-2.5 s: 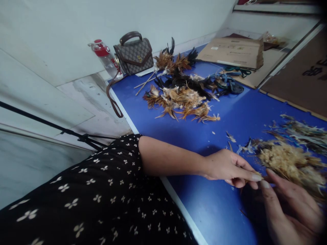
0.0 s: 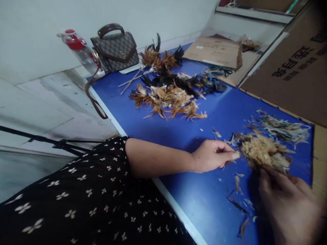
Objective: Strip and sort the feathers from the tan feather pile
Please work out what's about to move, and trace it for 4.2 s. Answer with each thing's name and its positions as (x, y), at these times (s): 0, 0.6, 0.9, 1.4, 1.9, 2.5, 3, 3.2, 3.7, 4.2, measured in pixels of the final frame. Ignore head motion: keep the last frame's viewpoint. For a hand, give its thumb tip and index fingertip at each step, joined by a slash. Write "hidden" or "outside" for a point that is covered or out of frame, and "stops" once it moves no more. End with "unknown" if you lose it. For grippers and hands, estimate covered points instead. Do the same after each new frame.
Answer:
small bunch of tan-brown feathers: (235, 155) (231, 146) (229, 141) (233, 141) (234, 163) (231, 165) (238, 164) (238, 164) (234, 170) (229, 167)
left hand: (251, 159)/(235, 159) (246, 145)/(231, 146) (243, 138)/(229, 140) (246, 144)/(232, 144) (250, 169)/(236, 162) (250, 168)/(233, 162) (247, 175)/(236, 164) (249, 175)/(236, 165) (253, 178)/(237, 169) (252, 171)/(237, 168)

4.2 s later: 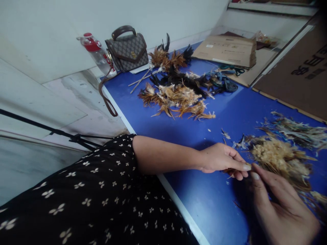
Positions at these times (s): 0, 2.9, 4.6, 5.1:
small bunch of tan-brown feathers: (238, 170) (252, 165) (247, 160) (248, 161)
left hand: (265, 176)/(247, 172) (271, 170)/(253, 167) (268, 162)/(246, 162) (268, 165)/(249, 163)

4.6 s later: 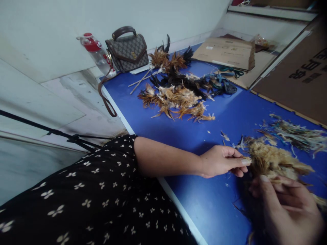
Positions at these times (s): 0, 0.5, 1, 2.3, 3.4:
small bunch of tan-brown feathers: (246, 162) (247, 163) (243, 158) (245, 173) (244, 166)
left hand: (267, 164)/(245, 164) (266, 167)/(248, 165) (264, 157)/(246, 160) (267, 180)/(249, 173) (264, 173)/(246, 171)
right hand: (257, 178)/(270, 178) (252, 182)/(258, 178) (255, 180)/(259, 178) unknown

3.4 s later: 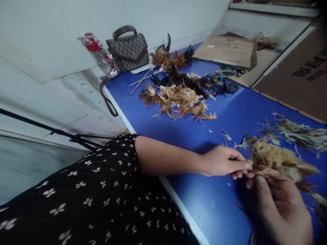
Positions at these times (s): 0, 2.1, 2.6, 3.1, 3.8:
small bunch of tan-brown feathers: (247, 165) (250, 160) (253, 170) (251, 174) (243, 183)
left hand: (267, 172)/(248, 170) (266, 160)/(252, 163) (269, 178)/(254, 175) (277, 177)/(254, 176) (267, 200)/(252, 186)

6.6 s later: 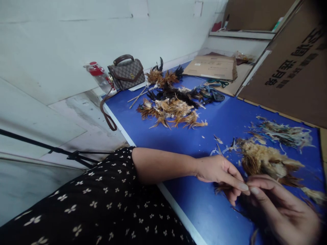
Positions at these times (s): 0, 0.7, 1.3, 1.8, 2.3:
small bunch of tan-brown feathers: (231, 186) (232, 176) (235, 170) (236, 170) (239, 158)
left hand: (255, 202)/(244, 193) (259, 177)/(240, 179) (249, 169)/(240, 170) (254, 168)/(241, 170) (246, 158)/(241, 161)
right hand: (250, 192)/(249, 187) (245, 182)/(244, 174) unknown

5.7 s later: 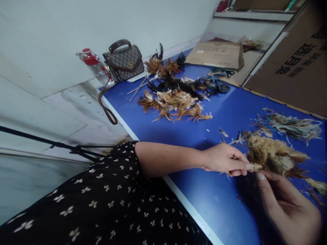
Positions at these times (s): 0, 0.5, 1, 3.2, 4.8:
small bunch of tan-brown feathers: (250, 167) (250, 169) (257, 186) (251, 170) (251, 178)
left hand: (265, 174)/(249, 172) (263, 178)/(246, 173) (262, 202)/(253, 189) (258, 178)/(245, 171) (259, 186)/(249, 173)

